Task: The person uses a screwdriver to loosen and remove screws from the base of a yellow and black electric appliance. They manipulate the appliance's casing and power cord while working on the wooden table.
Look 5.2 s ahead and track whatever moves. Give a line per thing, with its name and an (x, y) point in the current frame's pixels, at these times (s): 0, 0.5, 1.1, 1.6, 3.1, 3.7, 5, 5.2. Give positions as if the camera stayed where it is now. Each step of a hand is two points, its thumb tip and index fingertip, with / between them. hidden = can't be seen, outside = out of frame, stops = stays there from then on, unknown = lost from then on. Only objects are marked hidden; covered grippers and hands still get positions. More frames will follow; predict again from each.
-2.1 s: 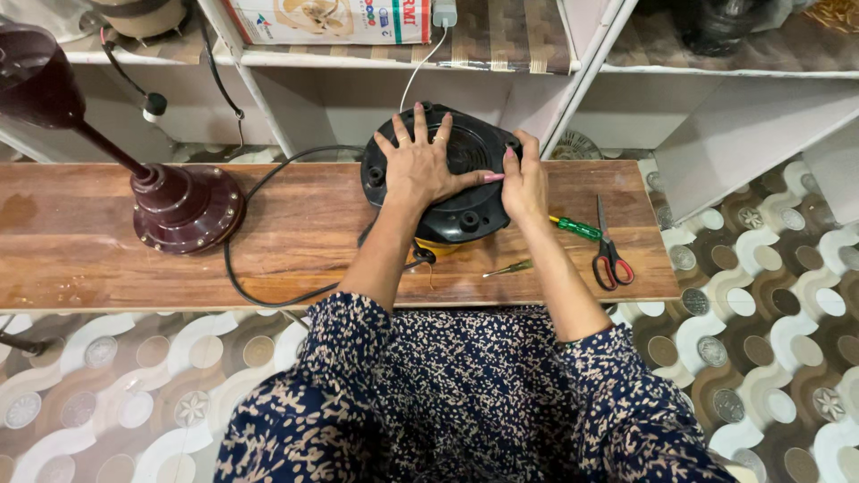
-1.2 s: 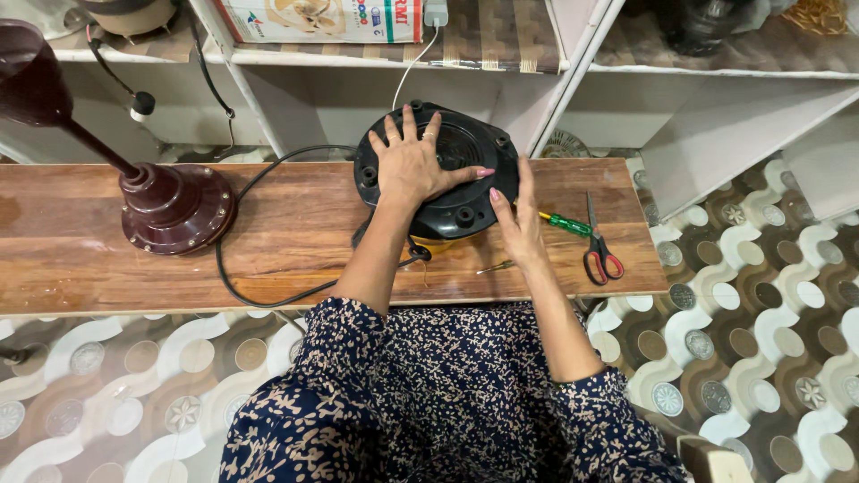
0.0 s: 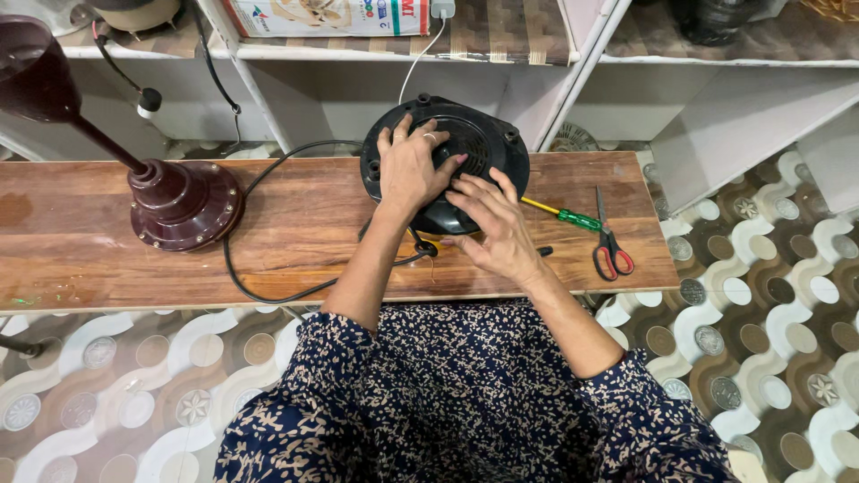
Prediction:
small translucent screwdriver with black cap: (542, 252) (542, 252) (542, 252) (542, 252) (507, 180) (495, 180) (479, 198) (473, 198)
left hand: (461, 161)/(444, 135) (450, 155)/(440, 135) (457, 159)/(444, 140) (484, 236)/(482, 173) (492, 224)/(481, 192) stops
right hand: (445, 243)/(450, 194) (436, 240)/(441, 193) (449, 242)/(471, 184) (530, 205)/(523, 170) (513, 180)/(526, 159) (504, 178)/(512, 158) (481, 174)/(504, 168) (483, 183)/(496, 153)

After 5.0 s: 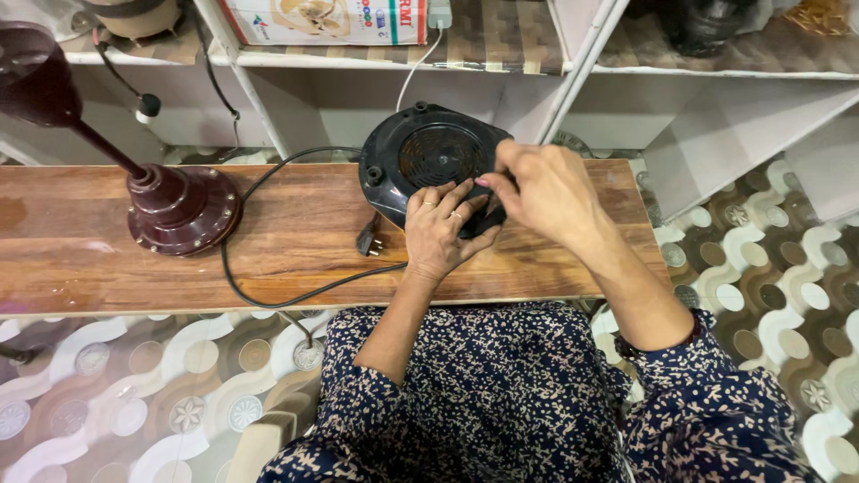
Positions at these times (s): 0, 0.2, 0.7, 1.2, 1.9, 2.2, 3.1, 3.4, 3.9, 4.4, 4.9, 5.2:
small translucent screwdriver with black cap: (494, 201) (491, 201) (492, 202) (497, 197) (493, 201) (491, 199) (546, 152) (535, 182) (544, 172) (534, 224) (520, 231) (526, 225)
left hand: (494, 227)/(480, 196) (496, 226)/(480, 197) (494, 226)/(479, 197) (496, 224)/(480, 195) (496, 226)/(481, 196) (495, 226)/(479, 197) (439, 196)/(374, 172) (420, 185)/(357, 172) (395, 168)/(365, 127) (401, 155)/(388, 114) (412, 134)/(393, 115) (416, 130)/(397, 118)
right hand: (486, 178)/(508, 173) (489, 187)/(502, 158) (498, 190)/(504, 158) (498, 181)/(502, 153) (485, 166)/(509, 162) (497, 191)/(491, 172) (515, 120)/(515, 112) (505, 140)/(502, 133) (504, 172)/(523, 175) (498, 216)/(523, 220) (490, 226)/(506, 228) (496, 229)/(510, 228)

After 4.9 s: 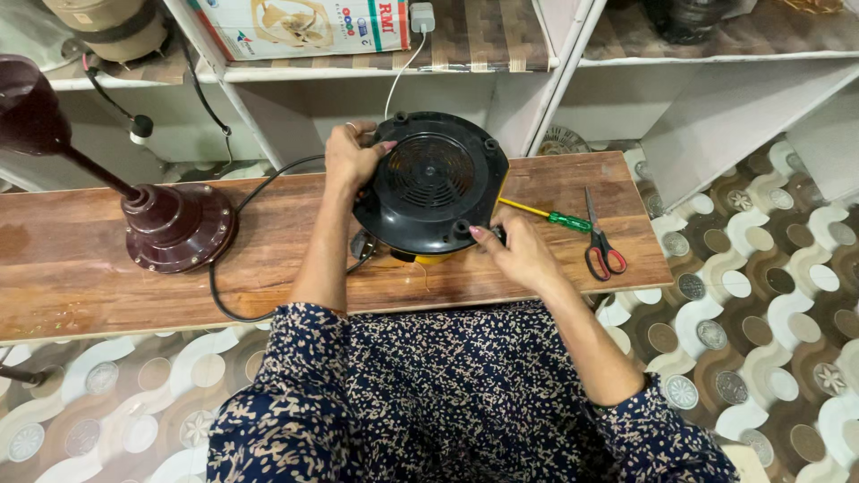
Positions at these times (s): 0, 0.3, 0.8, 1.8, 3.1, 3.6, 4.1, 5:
small translucent screwdriver with black cap: (499, 236) (506, 232) (486, 260) (534, 216) (445, 215) stops
left hand: (393, 143)/(374, 126) (396, 140)/(377, 129) (388, 170)/(363, 154) (415, 272)/(419, 184) (410, 270)/(421, 200) (411, 268)/(419, 201) stops
right hand: (474, 232)/(491, 232) (480, 235)/(496, 232) (474, 270)/(483, 252) (528, 218)/(530, 206) (451, 207)/(443, 175) (452, 215)/(438, 189) (451, 214)/(437, 191) (459, 216)/(438, 200)

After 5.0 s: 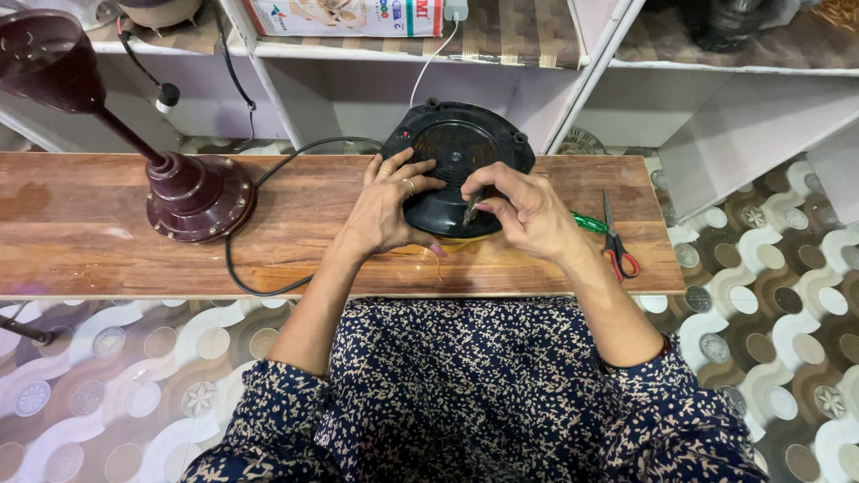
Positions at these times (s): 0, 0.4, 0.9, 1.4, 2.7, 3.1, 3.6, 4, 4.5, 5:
left hand: (434, 254)/(441, 185) (438, 244)/(440, 186) (434, 243)/(441, 186) (442, 250)/(440, 189) (468, 246)/(457, 210) (470, 245)/(462, 204) stops
right hand: (489, 203)/(471, 185) (503, 188)/(483, 170) (486, 193)/(483, 172) (483, 209)/(474, 195) (461, 211)/(466, 186) (465, 208)/(465, 191) (461, 200)/(459, 183) (460, 199)/(473, 183) (459, 194)/(475, 173) (467, 198)/(475, 182)

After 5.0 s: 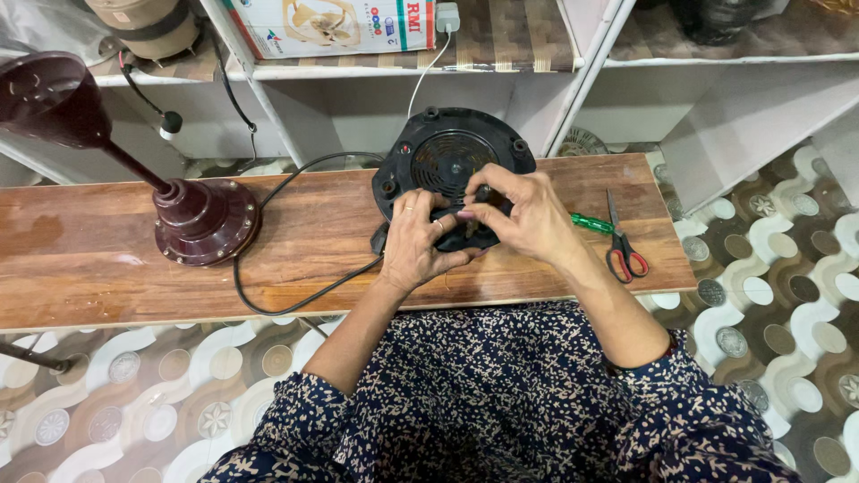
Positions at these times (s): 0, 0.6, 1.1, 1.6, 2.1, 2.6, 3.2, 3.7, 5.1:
small translucent screwdriver with black cap: (475, 215) (471, 221) (479, 202) (482, 192) (503, 180) (496, 187) (499, 187) (498, 189) (504, 139)
left hand: (474, 254)/(462, 218) (457, 251)/(456, 216) (466, 197)/(457, 177) (466, 185)/(443, 160) (479, 173)/(475, 144) (491, 193)/(485, 152) (489, 195)/(482, 153) (491, 196)/(487, 153) (507, 195)/(487, 155)
right hand: (464, 209)/(472, 193) (471, 215)/(457, 190) (470, 220)/(494, 153) (497, 164)/(522, 130) (490, 142)/(512, 109) (485, 181)/(481, 178) (486, 184)/(482, 165) (486, 186)/(489, 176) (521, 123)/(527, 114)

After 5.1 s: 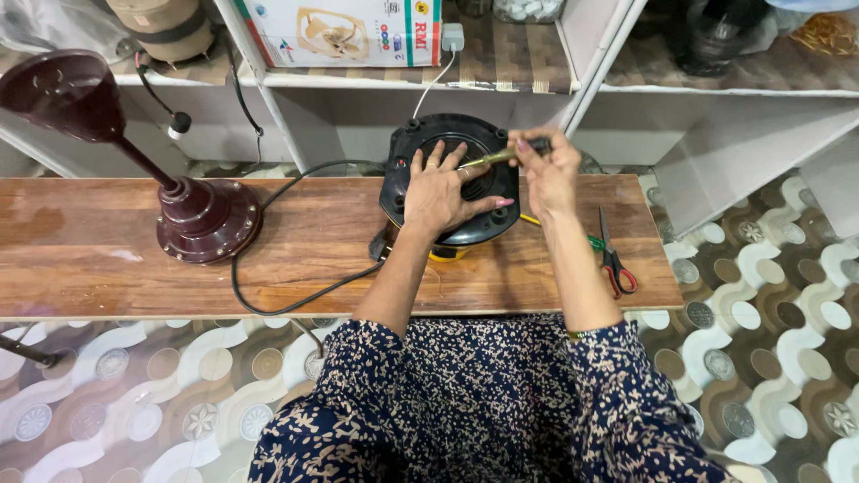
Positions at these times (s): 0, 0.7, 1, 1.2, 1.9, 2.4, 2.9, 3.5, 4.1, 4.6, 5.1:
green-handled screwdriver with yellow shaft: (588, 240) (588, 240) (588, 240) (588, 240) (555, 240) (553, 248) stops
small dark screw: hidden hidden hidden hidden hidden hidden (575, 219) (489, 213) (486, 221) stops
right hand: (519, 140)/(526, 133) (542, 173)/(552, 167) (527, 260)/(538, 250) (516, 261)/(531, 243) (550, 248)/(554, 240) (567, 233)/(571, 233) (574, 218)/(579, 220) (490, 217)/(495, 211) (489, 229)/(489, 221) (485, 230)/(486, 225) (497, 233)/(490, 226)

